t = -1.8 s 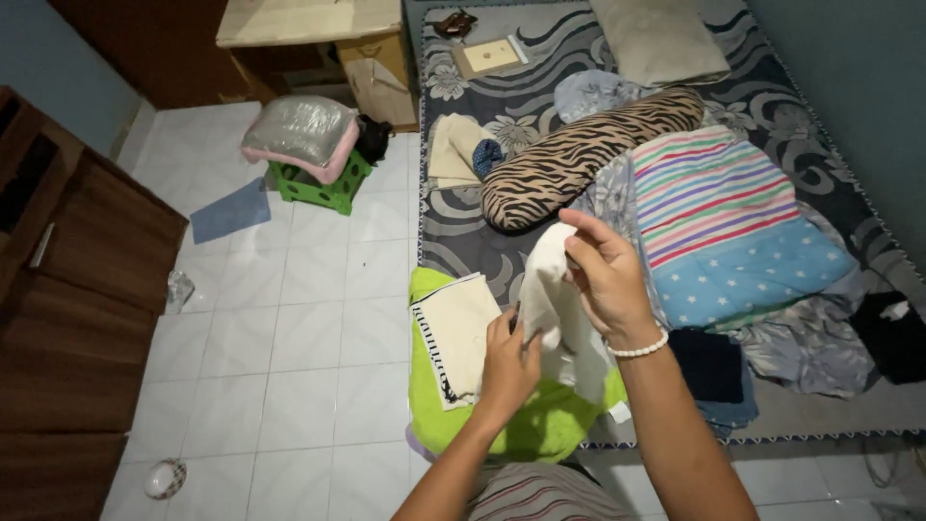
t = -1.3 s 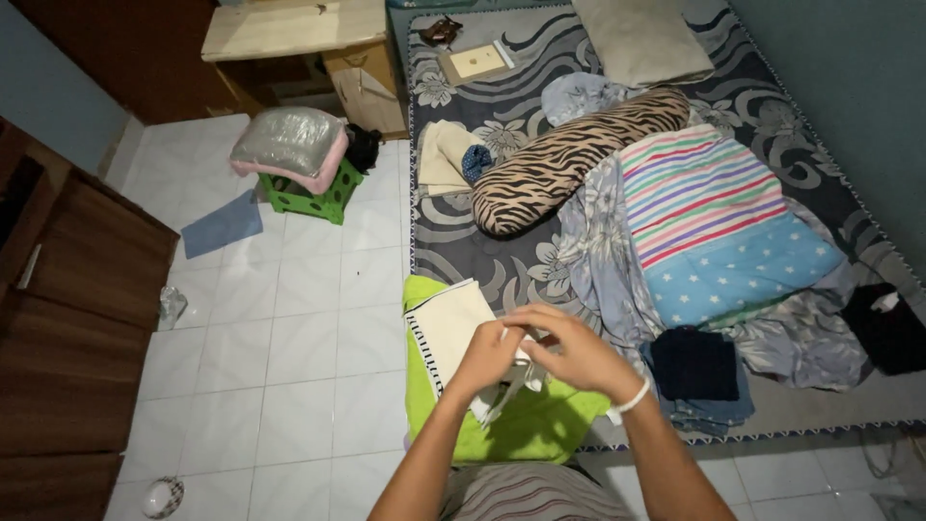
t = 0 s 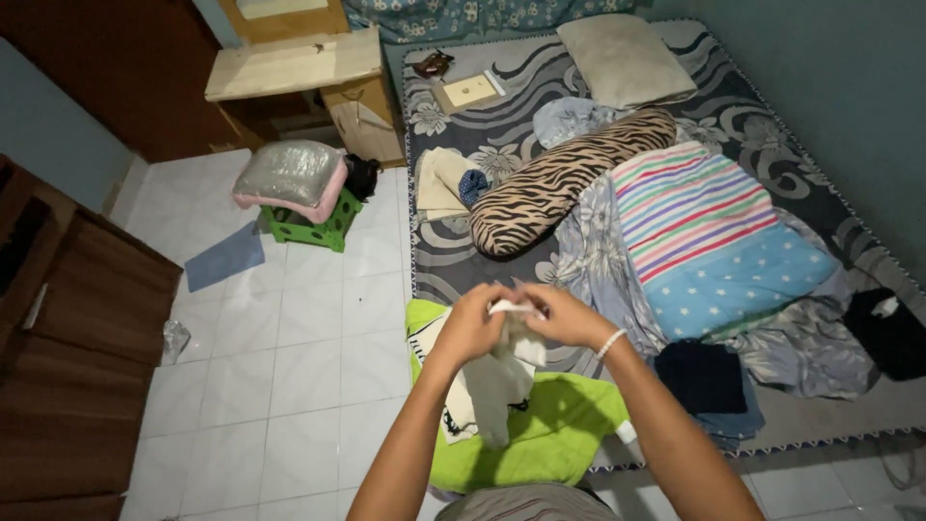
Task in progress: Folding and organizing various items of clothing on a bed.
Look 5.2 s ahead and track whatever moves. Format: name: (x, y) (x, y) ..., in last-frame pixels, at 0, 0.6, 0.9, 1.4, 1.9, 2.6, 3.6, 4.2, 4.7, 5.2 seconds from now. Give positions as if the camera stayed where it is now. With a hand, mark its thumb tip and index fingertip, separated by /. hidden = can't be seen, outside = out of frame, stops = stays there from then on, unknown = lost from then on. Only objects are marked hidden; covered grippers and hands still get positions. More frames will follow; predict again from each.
white T-shirt with black skull print: (499, 362) (511, 345) (495, 316) (478, 198) (485, 329) (493, 333) (482, 329) (485, 331) (492, 323) (493, 324)
left hand: (502, 311)/(515, 304) (466, 371)/(466, 350) (396, 344)/(398, 329) (340, 227)/(350, 218) (418, 431)/(421, 421) (431, 441)/(429, 441) (414, 403)/(393, 408) (428, 411)/(435, 433) (414, 408)/(415, 407) (410, 401)/(417, 401)
right hand: (524, 324)/(512, 300) (564, 279)/(576, 294) (578, 241)/(587, 243) (604, 128)/(635, 141) (578, 347)/(583, 344) (585, 366)/(581, 363) (538, 318)/(539, 306) (573, 325)/(578, 332) (591, 304)/(597, 308) (603, 304)/(599, 304)

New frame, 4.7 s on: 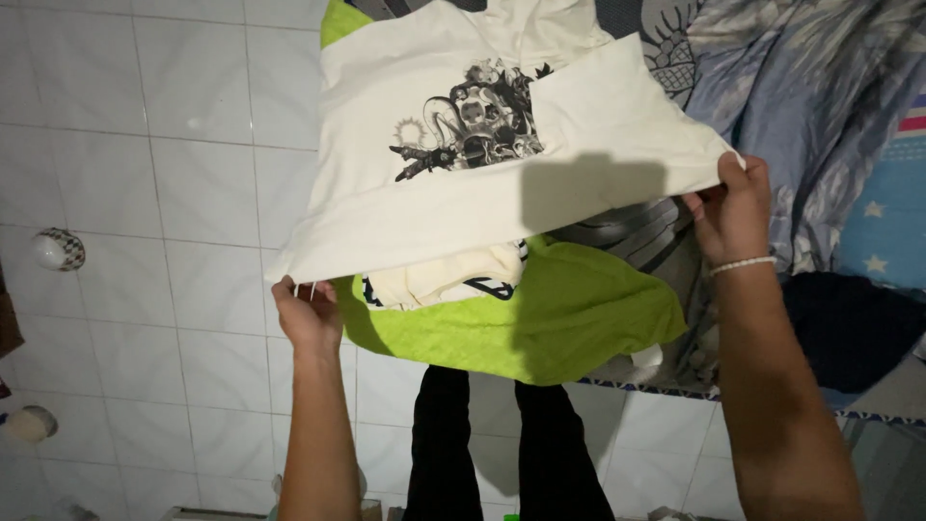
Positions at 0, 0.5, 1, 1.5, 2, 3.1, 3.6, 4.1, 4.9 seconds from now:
white T-shirt with black skull print: (485, 142) (488, 142) (486, 143) (485, 142) (487, 137) (487, 122) (453, 46) (542, 20) (557, 176)
left hand: (292, 280)/(299, 274) (281, 272)/(296, 273) (288, 271)/(303, 276) (292, 265)/(302, 269) (243, 256)/(248, 259) (213, 245)/(217, 251) unknown
right hand: (726, 156)/(733, 166) (746, 153)/(737, 147) (699, 183)/(697, 178) (712, 163)/(707, 177) (739, 104)/(727, 99) (753, 115)/(735, 106) outside outside (785, 255)/(783, 239)

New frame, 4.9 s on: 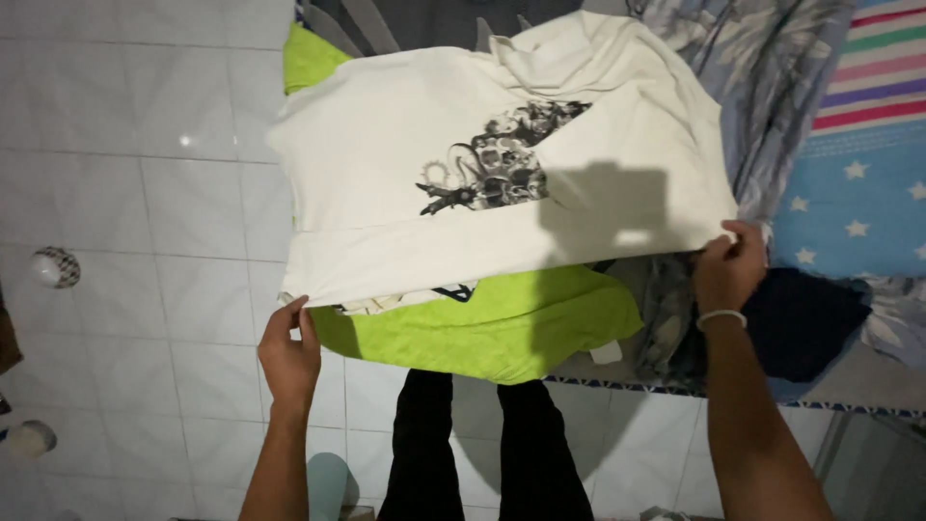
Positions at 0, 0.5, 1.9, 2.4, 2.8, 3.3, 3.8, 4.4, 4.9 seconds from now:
white T-shirt with black skull print: (499, 171) (510, 151) (497, 154) (494, 147) (484, 139) (483, 138) (467, 146) (486, 190) (483, 189)
left hand: (301, 311)/(303, 298) (474, 218)/(455, 190) (565, 226)/(568, 212) (547, 192)/(542, 184) (476, 126)/(473, 115) (329, 72)/(339, 62) (310, 85)/(294, 82) (285, 227)/(284, 213) (265, 166)/(265, 137)
right hand: (729, 241)/(726, 226) (648, 147)/(654, 124) (662, 223)/(660, 217) (655, 151)/(655, 138) (608, 104)/(613, 75) (563, 42)/(555, 19) (626, 48)/(631, 37) (634, 196)/(637, 192) (632, 211)/(640, 186)

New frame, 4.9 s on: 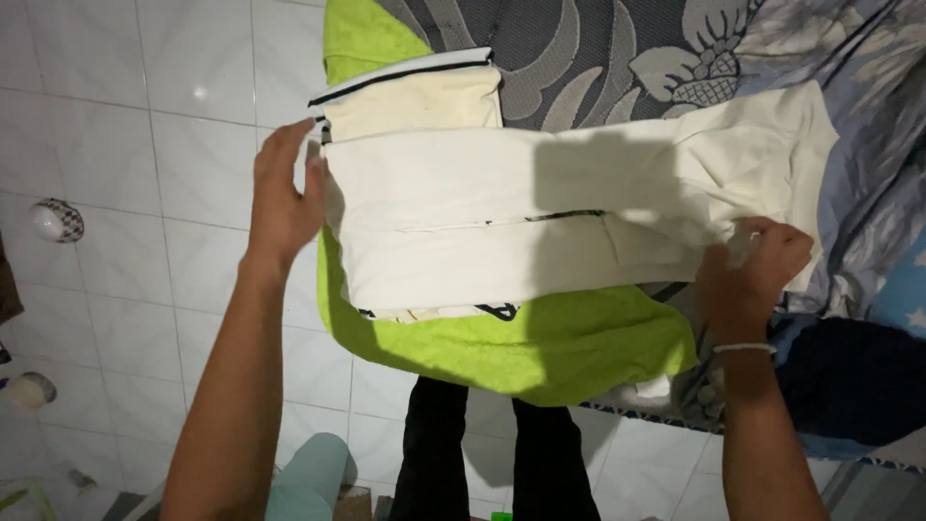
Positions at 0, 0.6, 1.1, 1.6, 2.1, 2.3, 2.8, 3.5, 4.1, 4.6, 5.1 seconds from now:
white T-shirt with black skull print: (561, 211) (570, 205) (573, 201) (582, 203) (588, 195) (588, 192) (587, 196) (597, 199) (637, 190) (618, 185) (571, 198)
left hand: (312, 162)/(314, 127) (328, 137)/(320, 112) (522, 132)/(521, 112) (497, 136)/(489, 119) (481, 109)/(479, 110) (514, 142)/(522, 139) (692, 229)/(686, 218) (639, 260)/(641, 249) (667, 207)/(667, 196) (537, 183)/(538, 161) (335, 208)/(320, 212)
right hand: (729, 253)/(745, 226) (732, 202)/(753, 190) (789, 117)/(803, 128) (815, 116)/(817, 131) (838, 105)/(837, 119) (803, 138)/(824, 135) (774, 228)/(770, 224) (754, 267)/(731, 273) (782, 209)/(765, 209) (690, 195)/(700, 170) (395, 252)/(393, 216)

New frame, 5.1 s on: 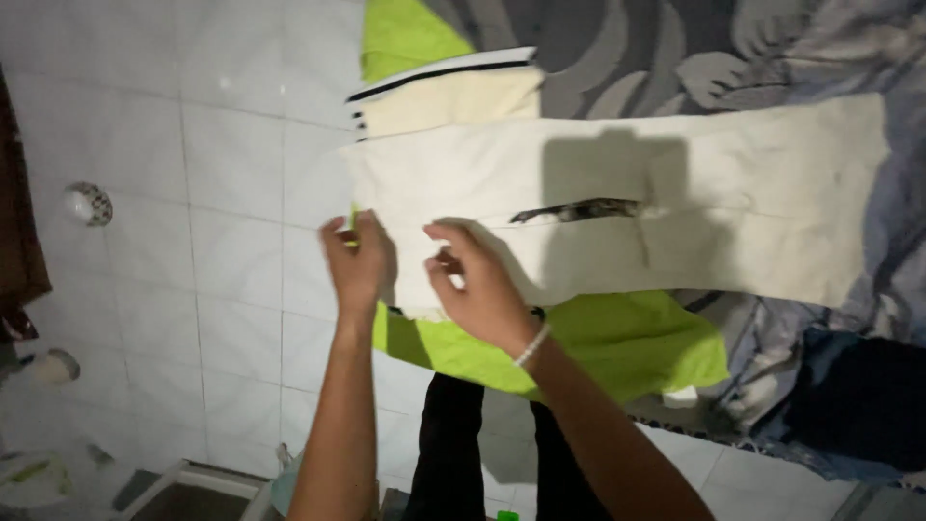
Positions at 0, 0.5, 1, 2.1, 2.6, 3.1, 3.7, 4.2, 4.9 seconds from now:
white T-shirt with black skull print: (608, 213) (568, 214) (563, 209) (708, 196) (711, 192) (700, 202) (742, 168) (438, 185) (440, 197)
left hand: (370, 215)/(354, 218) (356, 205)/(368, 217) (378, 233)/(357, 215) (825, 238)/(842, 156) (840, 149)/(892, 96) (834, 152)/(870, 123) (680, 96)/(714, 41) (307, 330)/(309, 342) (382, 254)/(368, 255)
right hand: (432, 262)/(431, 226) (384, 244)/(401, 204) (367, 250)/(378, 212) (863, 186)/(824, 201) (838, 246)/(883, 235) (803, 269)/(826, 277) (892, 207)/(896, 213) (631, 303)/(609, 269) (485, 240)/(524, 230)

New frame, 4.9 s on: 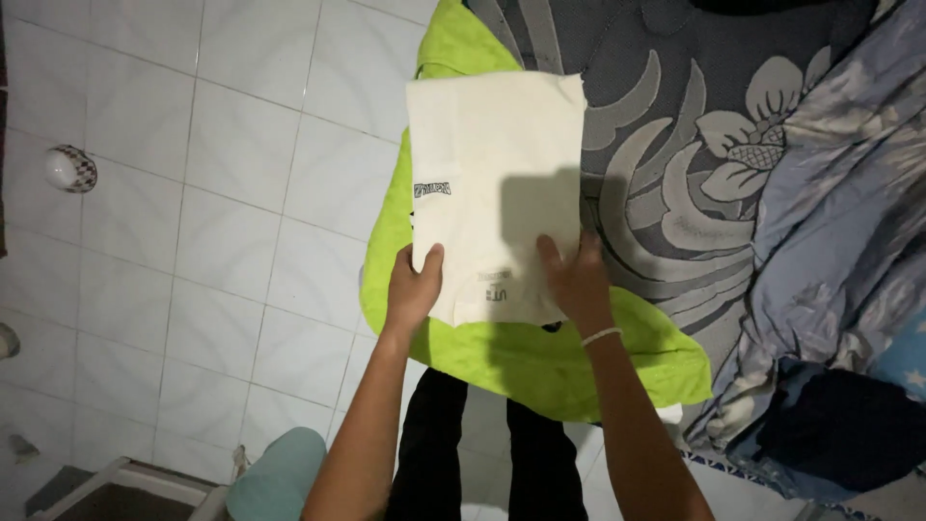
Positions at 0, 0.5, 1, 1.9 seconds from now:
white T-shirt with black skull print: (495, 198) (494, 190) (487, 200) (513, 345)
stack of folded cream and striped shirts: hidden hidden (421, 229) (480, 499)
left hand: (444, 243)/(417, 245) (448, 237)/(417, 245) (459, 243)/(425, 253) (436, 380)/(435, 346)
right hand: (537, 242)/(567, 238) (520, 237)/(556, 239) (522, 239)/(560, 224) (568, 383)/(568, 361)

